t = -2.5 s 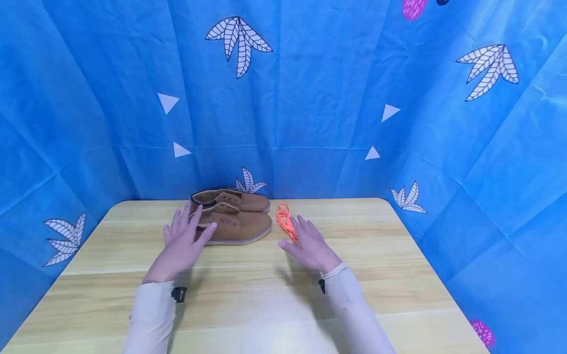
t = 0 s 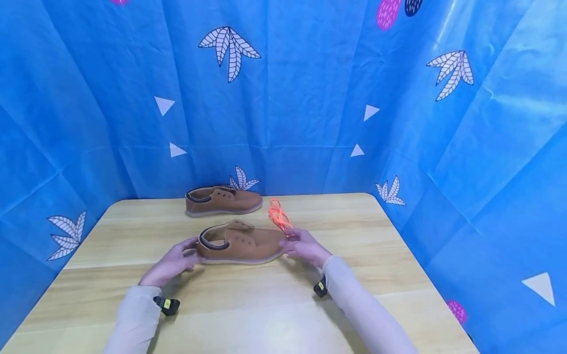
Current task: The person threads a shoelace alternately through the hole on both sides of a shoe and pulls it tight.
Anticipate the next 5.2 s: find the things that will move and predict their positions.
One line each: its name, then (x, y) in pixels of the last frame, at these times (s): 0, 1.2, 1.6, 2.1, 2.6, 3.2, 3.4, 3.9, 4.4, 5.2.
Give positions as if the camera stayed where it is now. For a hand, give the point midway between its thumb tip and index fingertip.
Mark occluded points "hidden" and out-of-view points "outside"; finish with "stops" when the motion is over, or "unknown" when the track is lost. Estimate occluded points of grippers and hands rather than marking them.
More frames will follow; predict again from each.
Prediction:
brown shoe: (241, 246) (264, 255) stops
orange shoelace: (280, 217) (280, 217) (280, 217) (280, 217) (280, 217) (277, 213) (277, 213) (283, 210) (278, 190) (284, 163)
left hand: (197, 249) (223, 260) (223, 261) (215, 263) (226, 263) stops
right hand: (278, 240) (305, 248) (304, 249) (303, 245) (293, 222) (280, 225) (282, 224) (279, 197) (277, 168) (279, 115)

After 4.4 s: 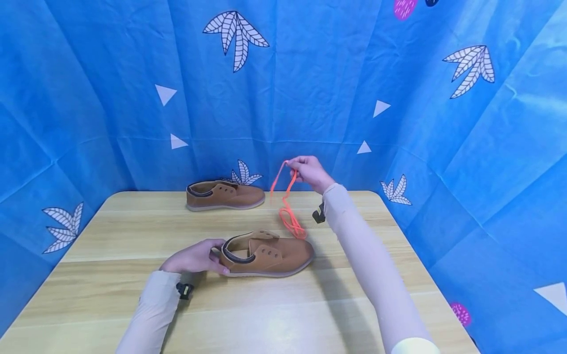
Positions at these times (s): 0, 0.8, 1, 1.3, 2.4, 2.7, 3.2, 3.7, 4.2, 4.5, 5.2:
brown shoe: (267, 257) (265, 256) (265, 256) (265, 256) (278, 251) stops
orange shoelace: (289, 192) (303, 166) (315, 165) (333, 185) (310, 281) (307, 285) (311, 257) (311, 271) (306, 284) (288, 290) (287, 293)
left hand: (228, 261) (228, 260) (228, 260) (227, 260) (269, 255) (265, 265) (252, 266) (233, 265) (238, 268) (238, 269) (255, 269)
right hand: (283, 164) (290, 110) (298, 97) (299, 123) (274, 253) (285, 257) (325, 260) (344, 275) (289, 262) (244, 276) (255, 279)

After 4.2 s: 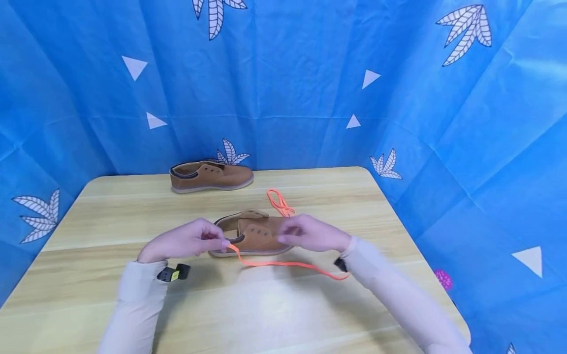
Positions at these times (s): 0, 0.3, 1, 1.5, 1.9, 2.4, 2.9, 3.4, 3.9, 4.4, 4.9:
orange shoelace: (291, 264) (272, 270) (272, 273) (271, 274) (270, 274) (268, 272) (268, 272) (271, 272) (264, 274) (261, 273) (257, 274)
left hand: (222, 250) (221, 252) (239, 250) (256, 228) (260, 233) (262, 236) (263, 237) (261, 238) (260, 234) (259, 230) (255, 240)
right hand: (275, 242) (228, 258) (240, 260) (267, 249) (265, 250) (260, 246) (258, 246) (266, 245) (263, 233) (259, 228) (260, 210)

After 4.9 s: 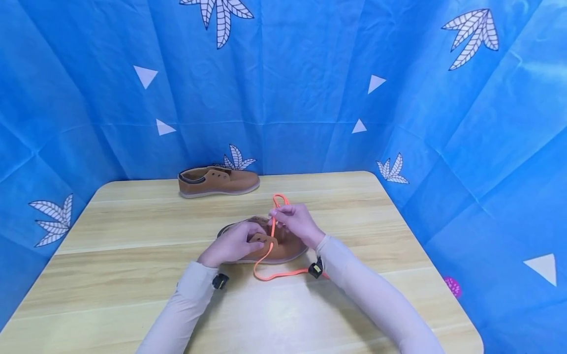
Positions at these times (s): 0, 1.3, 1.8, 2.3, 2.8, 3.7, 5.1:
orange shoelace: (263, 277) (278, 271) (280, 271) (280, 271) (279, 271) (278, 269) (274, 257)
left hand: (261, 244) (259, 230) stops
right hand: (266, 214) (267, 193) (270, 235) (269, 234) (268, 224) (262, 208) (262, 151)

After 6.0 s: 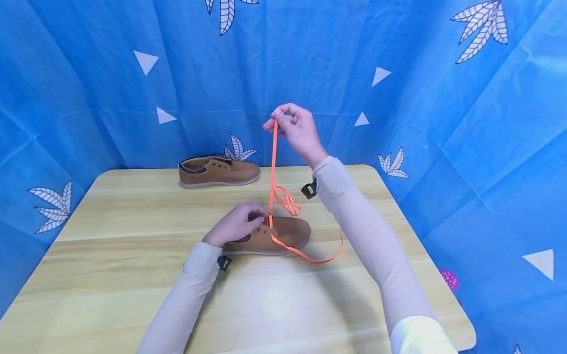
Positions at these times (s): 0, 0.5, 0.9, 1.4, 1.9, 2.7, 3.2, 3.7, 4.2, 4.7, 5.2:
orange shoelace: (273, 234) (273, 237) (273, 235) (273, 234) (272, 233) (276, 249) (272, 242) (275, 246) (277, 240) (278, 244) (278, 248)
left hand: (263, 219) (262, 219) (266, 207) (270, 214) (270, 214) (266, 207) (272, 230) (275, 247) (272, 261) (267, 260) (266, 258)
right hand: (269, 113) (271, 130) (268, 149) (270, 140) (272, 118) (257, 232) (269, 215) (264, 233) (273, 225) (271, 252) (269, 255)

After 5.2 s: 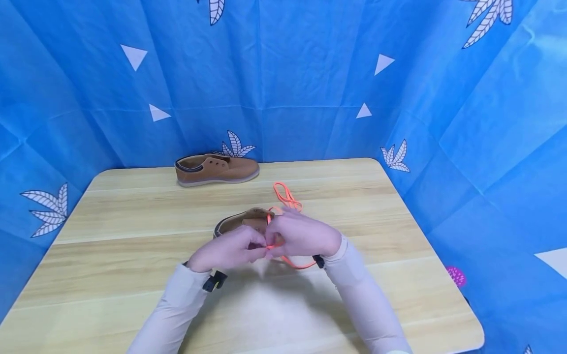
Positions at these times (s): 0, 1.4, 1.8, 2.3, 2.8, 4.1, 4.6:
left hand: (264, 258) (257, 234) (256, 234) (255, 236) (255, 236) (259, 233) (260, 228)
right hand: (267, 256) (289, 233) (292, 232) (277, 233) (272, 230) (264, 237) (266, 230)

